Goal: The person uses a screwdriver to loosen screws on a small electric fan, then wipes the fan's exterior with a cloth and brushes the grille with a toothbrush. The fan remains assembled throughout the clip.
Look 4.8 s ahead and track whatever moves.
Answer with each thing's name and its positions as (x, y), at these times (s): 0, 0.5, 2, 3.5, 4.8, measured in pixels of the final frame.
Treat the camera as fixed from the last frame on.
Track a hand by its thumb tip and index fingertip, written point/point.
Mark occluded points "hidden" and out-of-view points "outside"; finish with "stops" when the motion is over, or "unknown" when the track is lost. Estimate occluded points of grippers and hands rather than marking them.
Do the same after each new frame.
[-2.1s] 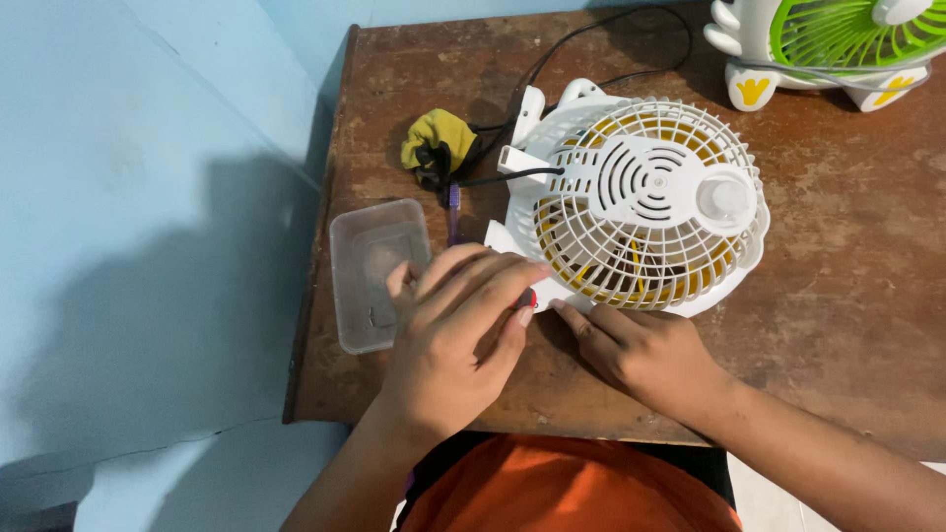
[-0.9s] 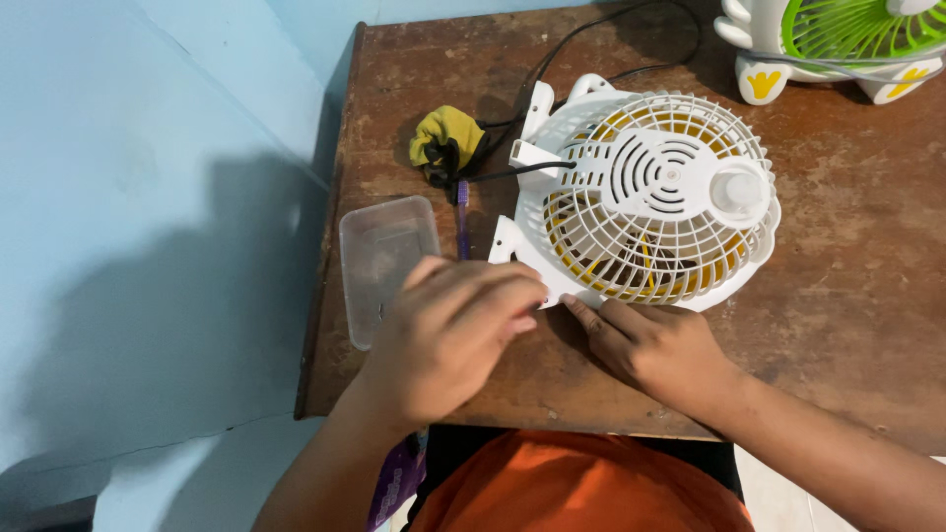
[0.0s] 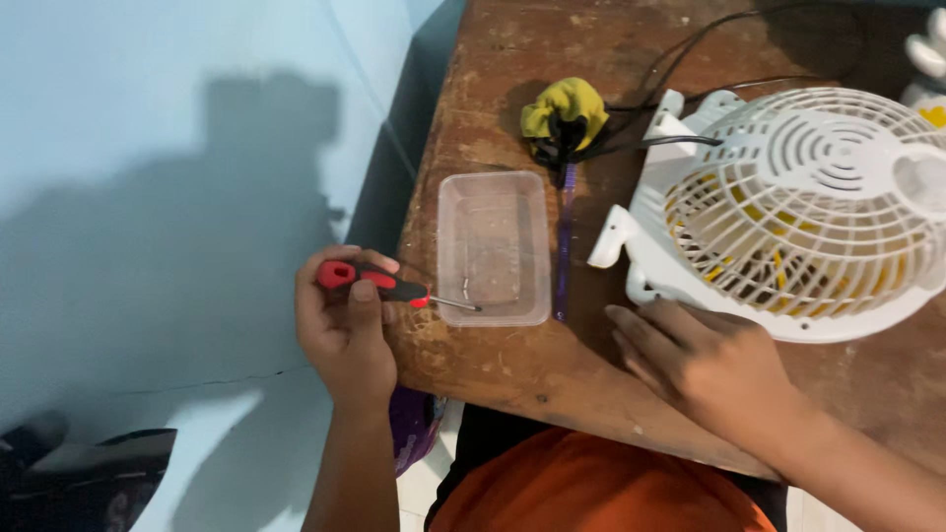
red and black screwdriver: (396, 288) (401, 293) (426, 287) (470, 286) (550, 267)
white fan with yellow blades: (798, 214) (798, 214) (798, 214) (798, 214) (781, 226)
small metal screw: hidden hidden (535, 281) (586, 248) (683, 265)
left hand: (368, 276)/(350, 254) (405, 293)/(376, 267) (385, 299)/(364, 262) (437, 318)/(402, 279) (479, 279)/(480, 249)
right hand: (632, 346)/(619, 309) (531, 317)/(520, 291) (557, 273)/(539, 263) (596, 248)/(587, 249) (916, 258)/(945, 207)

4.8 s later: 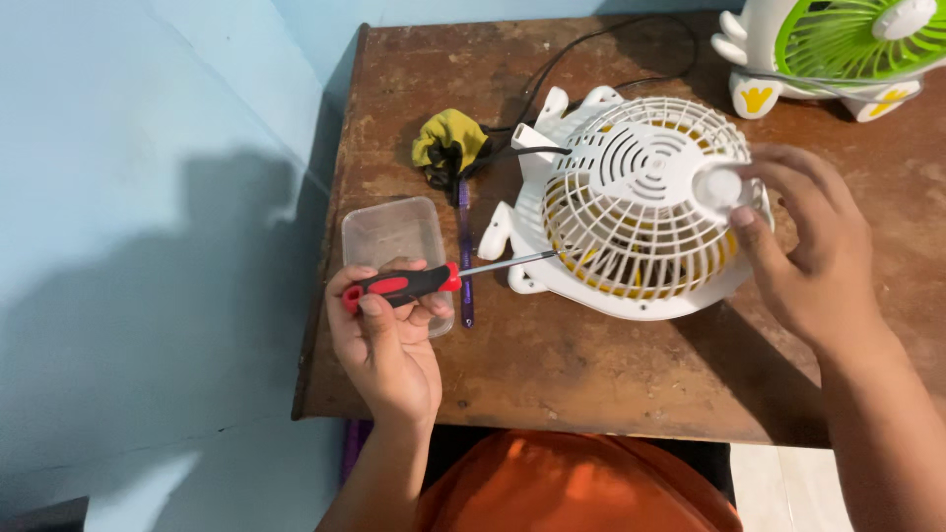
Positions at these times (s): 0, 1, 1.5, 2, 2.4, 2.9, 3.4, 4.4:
red and black screwdriver: (436, 278) (493, 289) (495, 283) (516, 291) (560, 324) (612, 351) (631, 357) hidden
white fan with yellow blades: (639, 204) (668, 212) (655, 216) (644, 217) stops
small metal screw: (550, 254) (630, 274) (621, 283) (634, 316) (635, 319) (652, 314) hidden hidden
left hand: (367, 300)/(372, 273) (424, 306)/(426, 264) (433, 294)/(432, 256) (476, 295)/(466, 259) (565, 344)/(531, 294) (649, 393)/(614, 321) (663, 399)/(642, 325) (659, 363)/(702, 302)
right hand: (735, 213)/(743, 166) (594, 392)/(585, 332) (724, 307)/(744, 225) (664, 336)/(664, 248) (644, 344)/(658, 281) (635, 343)/(647, 286) (633, 342)/(648, 285) (637, 332)/(644, 282)

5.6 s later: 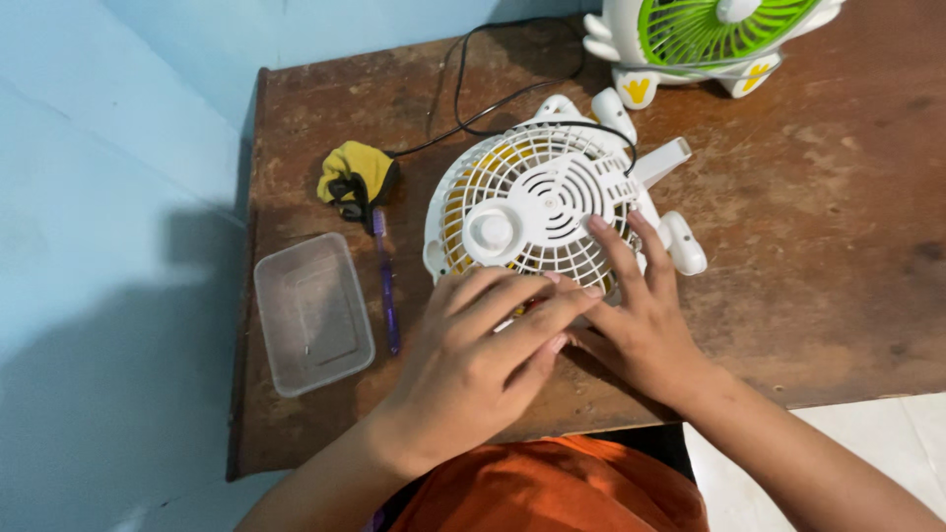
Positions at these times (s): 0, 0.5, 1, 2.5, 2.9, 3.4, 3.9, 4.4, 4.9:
red and black screwdriver: hidden (559, 320) (507, 332) (209, 388) (216, 378) (227, 375) (234, 373) stops
small metal screw: hidden hidden hidden hidden (277, 355) (330, 339) (338, 338) stops
left hand: (560, 344)/(591, 292) (581, 350)/(625, 308) (533, 357)/(499, 280) (207, 391)/(179, 371) (202, 386)/(181, 362) (186, 401)/(183, 371) (197, 395)/(189, 368) (203, 393)/(195, 365) (209, 393)/(196, 369)
right hand: (563, 325)/(556, 279) (576, 317)/(561, 287) (566, 347)/(557, 269) (344, 370)/(326, 353) (355, 353)/(340, 337) (364, 355)/(356, 321) (364, 343)/(365, 328) stops

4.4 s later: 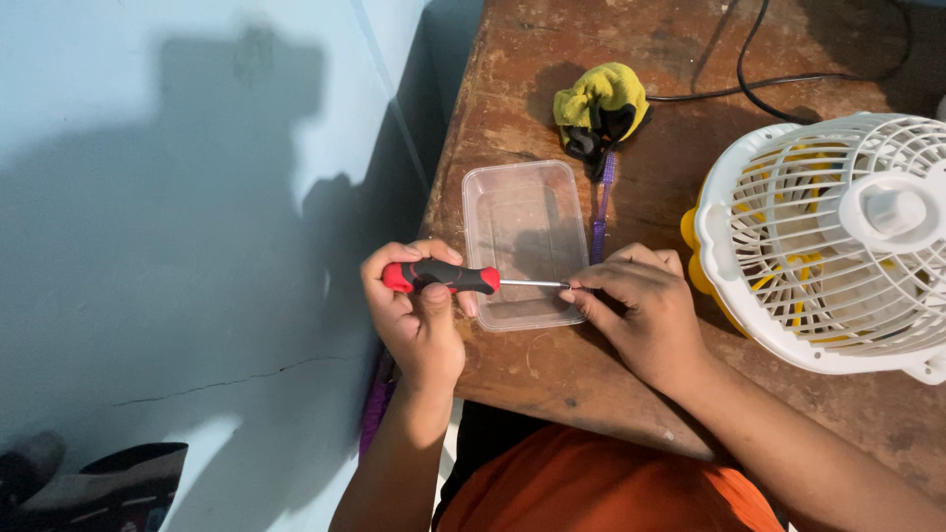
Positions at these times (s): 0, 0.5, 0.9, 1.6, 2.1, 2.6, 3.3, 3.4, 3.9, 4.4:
red and black screwdriver: (467, 278) (468, 282) (471, 286) (469, 281) (575, 279) (749, 296) outside outside outside outside
white fan with yellow blades: (840, 244) (840, 244) (840, 244) (840, 244) (840, 244) (791, 241) (827, 240) (837, 239) (881, 246) (919, 251)
small metal screw: (571, 284) (571, 283) (571, 285) (603, 295) (718, 325) (902, 377) outside outside outside hidden
left hand: (438, 292)/(414, 253) (444, 294)/(417, 259) (449, 303)/(420, 263) (401, 280)/(401, 249) (508, 266)/(505, 224) (699, 272)/(676, 230) outside/(898, 286) outside/(927, 305) outside outside
right hand: (569, 301)/(576, 285) (572, 300)/(576, 285) (579, 298)/(583, 282) (611, 304)/(601, 262) outside (913, 387)/outside (880, 412)/outside (871, 416)/outside (879, 418)/outside (879, 418)/outside

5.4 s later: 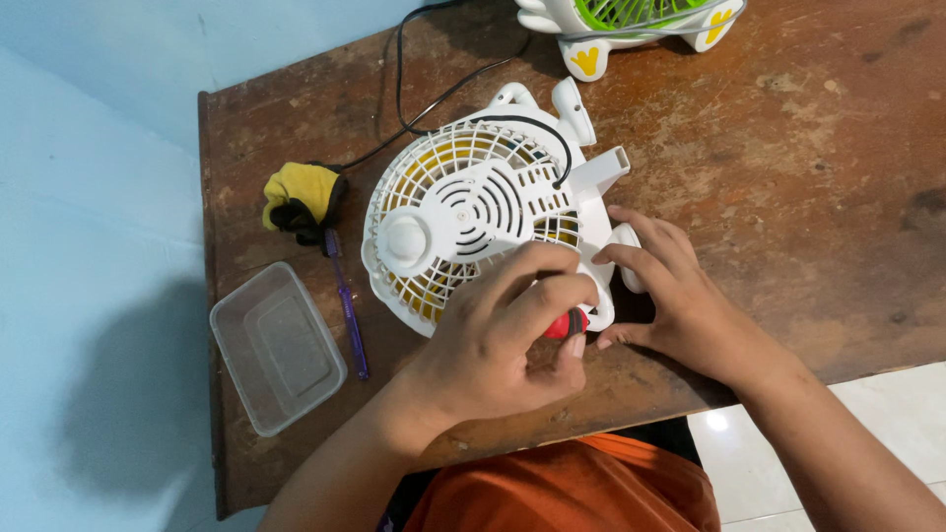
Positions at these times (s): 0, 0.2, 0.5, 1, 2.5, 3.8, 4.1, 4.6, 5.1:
red and black screwdriver: (569, 322) (565, 321) (578, 316) (582, 334) (575, 309) (573, 321) (579, 332) (573, 342) (580, 350)
left hand: (575, 342)/(578, 301) (592, 336)/(579, 281) (593, 329)/(594, 296) (606, 364)/(607, 312) (584, 342)/(588, 291) (589, 346)/(600, 303) (598, 353)/(614, 316) (574, 355)/(594, 331) (599, 384)/(598, 330)

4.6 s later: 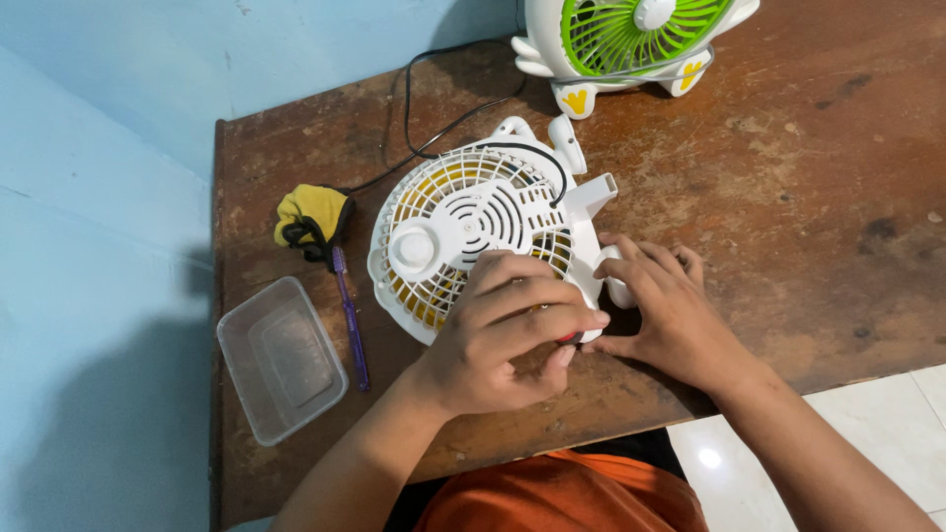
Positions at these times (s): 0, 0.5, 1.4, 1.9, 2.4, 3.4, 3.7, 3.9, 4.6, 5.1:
red and black screwdriver: (571, 337) (577, 342) (570, 339) (566, 337) (565, 333) (512, 325) (382, 347) (328, 366) (507, 370) (523, 357)
left hand: (571, 350)/(589, 326) (594, 374)/(593, 323) (596, 341)/(608, 315) (571, 345)/(601, 319) (575, 337)/(603, 310) (529, 344)/(504, 307) (368, 372)/(323, 358) (300, 400)/(266, 377) (534, 392)/(495, 352) (556, 376)/(522, 336)

